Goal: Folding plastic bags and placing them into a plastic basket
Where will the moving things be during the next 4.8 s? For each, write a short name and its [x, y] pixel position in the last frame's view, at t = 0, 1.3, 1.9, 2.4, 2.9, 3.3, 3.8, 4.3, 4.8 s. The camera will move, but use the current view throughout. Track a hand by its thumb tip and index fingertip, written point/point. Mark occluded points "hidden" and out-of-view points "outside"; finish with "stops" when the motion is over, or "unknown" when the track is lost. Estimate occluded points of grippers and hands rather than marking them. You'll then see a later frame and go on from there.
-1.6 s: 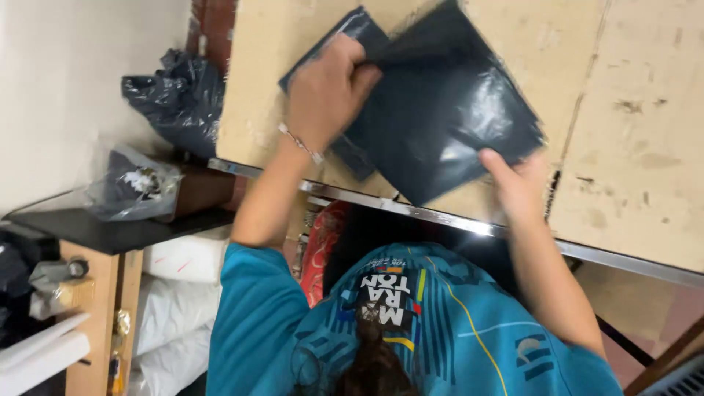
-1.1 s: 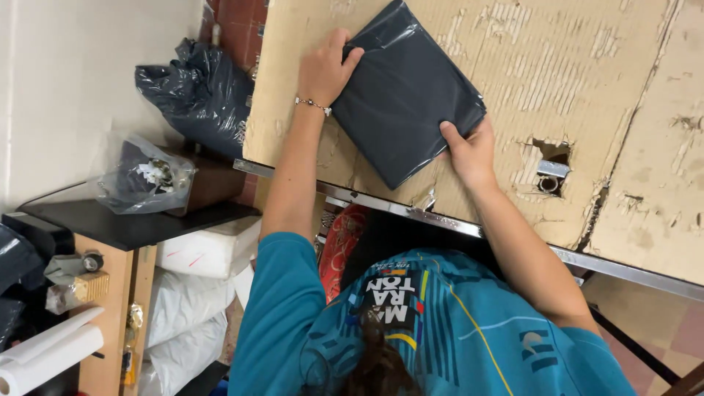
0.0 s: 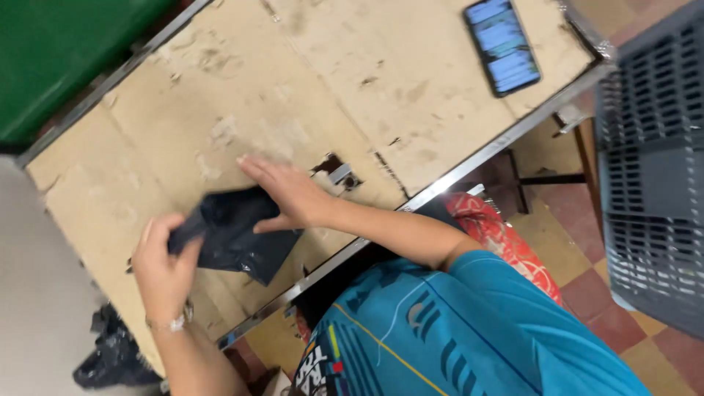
black plastic bag: [236, 233] outside outside outside outside hidden hidden hidden hidden
black plastic bag: hidden hidden hidden hidden hidden hidden outside [32, 69] [113, 231]
left hand: [201, 232]/[186, 219] [317, 141]/[318, 137] [318, 144]/[321, 139] [301, 156]/[303, 153] [231, 139]/[230, 135] [148, 96]/[149, 101] [60, 80]/[95, 74] [90, 164]/[109, 165] [157, 362]/[150, 345]
right hand: [253, 232]/[240, 166] outside outside outside [641, 102]/[644, 102] [285, 0]/outside outside [301, 20]/[301, 11] [295, 71]/[300, 64]

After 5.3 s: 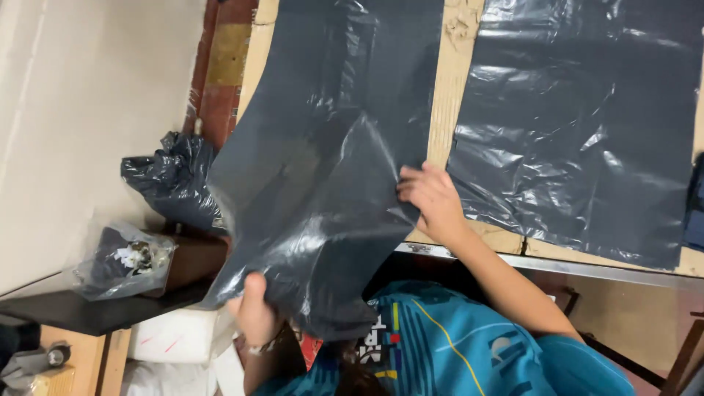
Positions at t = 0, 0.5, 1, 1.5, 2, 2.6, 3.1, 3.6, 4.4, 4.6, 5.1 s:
black plastic bag: [336, 154] [341, 113] [368, 98] [361, 94] [358, 92] [357, 76] [346, 138] [354, 145] [403, 170] [385, 173] [308, 154]
black plastic bag: [577, 126] [577, 126] [577, 126] [577, 126] [577, 126] [577, 126] [577, 126] [577, 126] [577, 126] [577, 126] [588, 115]
left hand: [255, 278]/[246, 258] [273, 60]/[257, 41] [288, 184]/[279, 189] [395, 123]/[383, 91] [393, 119]/[385, 93] [339, 78]/[359, 75] [270, 110]/[265, 104] [300, 200]/[297, 196] [337, 141]/[344, 150] [330, 153]/[323, 152] [451, 156]/[471, 144]
right hand: [406, 207]/[399, 196] [452, 127]/[451, 122] [438, 88]/[440, 79] [434, 49]/[458, 48] [429, 28]/[457, 24] outside [429, 162]/[424, 156] [448, 193]/[432, 166] [441, 200]/[421, 200] [437, 210]/[429, 208] [496, 193]/[509, 185]

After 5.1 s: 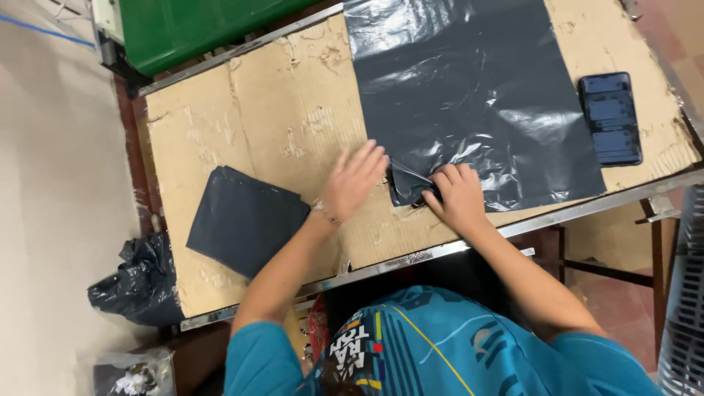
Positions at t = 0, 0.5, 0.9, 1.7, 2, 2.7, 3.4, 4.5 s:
black plastic bag: [468, 93] [464, 97] [452, 204] [407, 115] [405, 108] [410, 99] [422, 152] [479, 163]
left hand: [368, 176]/[380, 159] [417, 188]/[423, 187] [388, 363]/[409, 351] [321, 80]/[311, 88] [326, 70]/[302, 64] [384, 103]/[387, 90] [328, 149]/[314, 130] [424, 138]/[411, 146]
right hand: [422, 193]/[430, 181] [397, 257]/[407, 250] [593, 237]/[584, 238] [473, 36]/[488, 31] [469, 25]/[491, 12] outside [529, 161]/[513, 161] [518, 218]/[507, 218]

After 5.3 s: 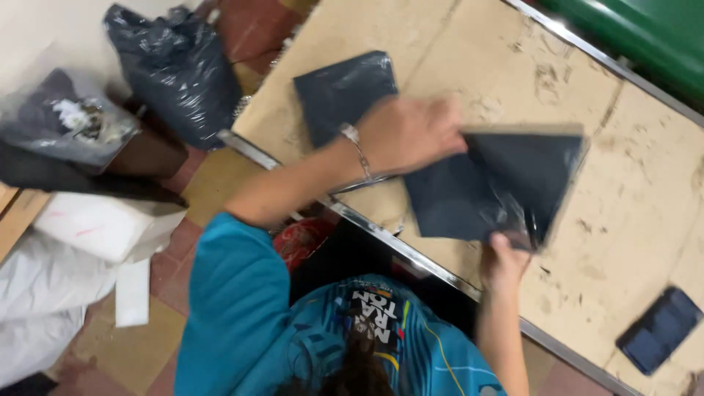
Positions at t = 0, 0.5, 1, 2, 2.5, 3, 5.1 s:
black plastic bag: [495, 185] [361, 114] [362, 116] [516, 262] outside outside hidden
left hand: [460, 146]/[449, 112] [340, 58]/[331, 45] [358, 92]/[354, 52] [477, 226]/[506, 197] unknown
right hand: [493, 234]/[500, 217] [391, 156]/[402, 149] [322, 202]/[314, 170] [528, 317]/[569, 292] outside outside [482, 372]/[449, 350]

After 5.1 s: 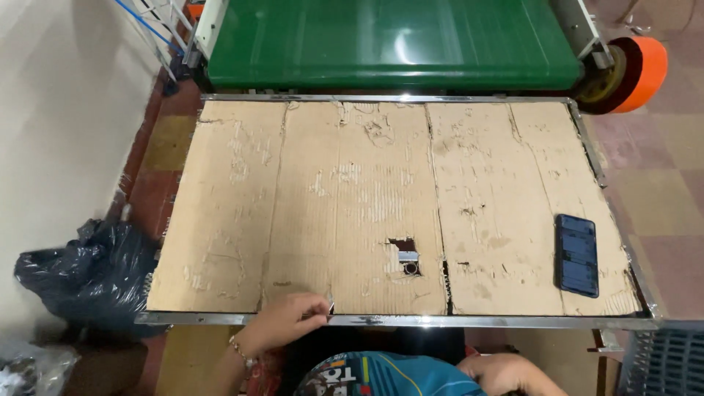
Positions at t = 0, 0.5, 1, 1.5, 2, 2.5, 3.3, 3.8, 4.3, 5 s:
black plastic bag: hidden hidden outside [293, 50] [237, 226] [279, 177] [283, 181] [287, 180] [278, 199] [290, 215]
black plastic bag: hidden hidden outside [458, 53] [460, 129] stops
left hand: [326, 317]/[324, 319] [307, 120]/[307, 124] [293, 86]/[297, 94] [261, 109]/[266, 126] [173, 357]/[134, 344] [213, 191]/[192, 195] [231, 240]/[216, 235] [309, 190]/[299, 170] [196, 163]/[233, 169] [286, 193]/[271, 168]
right hand: [481, 394]/[444, 391] [461, 129]/[452, 127] [455, 83]/[444, 92] [442, 145]/[440, 153] [333, 266]/[341, 261] [361, 176]/[364, 174] [369, 220]/[381, 196] [337, 123]/[348, 90] [347, 187]/[347, 187] [280, 201]/[285, 175]

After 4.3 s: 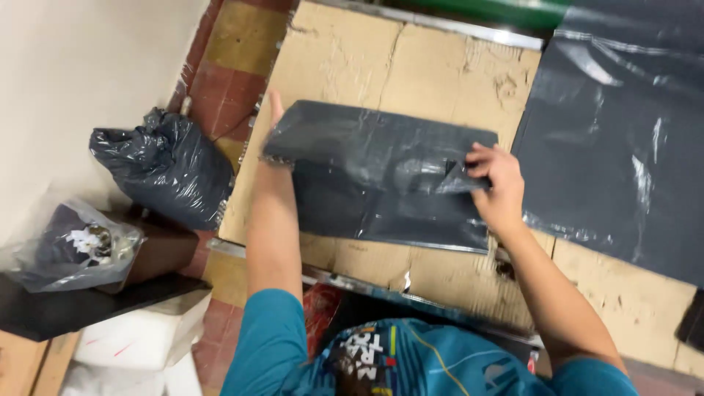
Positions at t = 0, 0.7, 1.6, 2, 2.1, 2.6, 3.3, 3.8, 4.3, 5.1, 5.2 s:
black plastic bag: [385, 171] [401, 197] [398, 234] [406, 213] [369, 205] [356, 198] stops
black plastic bag: [621, 143] [621, 143] [621, 143] [621, 143] [621, 143] [627, 167] [641, 167] [702, 259] [624, 278] [546, 174] [547, 179]
left hand: [283, 91]/[320, 104] [385, 157]/[376, 124] [367, 240]/[368, 247] [343, 187]/[335, 185] [324, 177]/[313, 175] [535, 248]/[559, 209] [549, 226]/[554, 213] [616, 339]/[599, 334] [554, 211]/[552, 215] [479, 112]/[472, 109] [494, 124]/[490, 107]
right hand: [470, 173]/[472, 175] [388, 175]/[399, 142] [388, 295]/[387, 291] [470, 254]/[448, 248] [519, 260]/[509, 251] [682, 229]/outside outside [630, 328]/[626, 316] outside [663, 136]/[696, 138] [654, 140]/[699, 139]

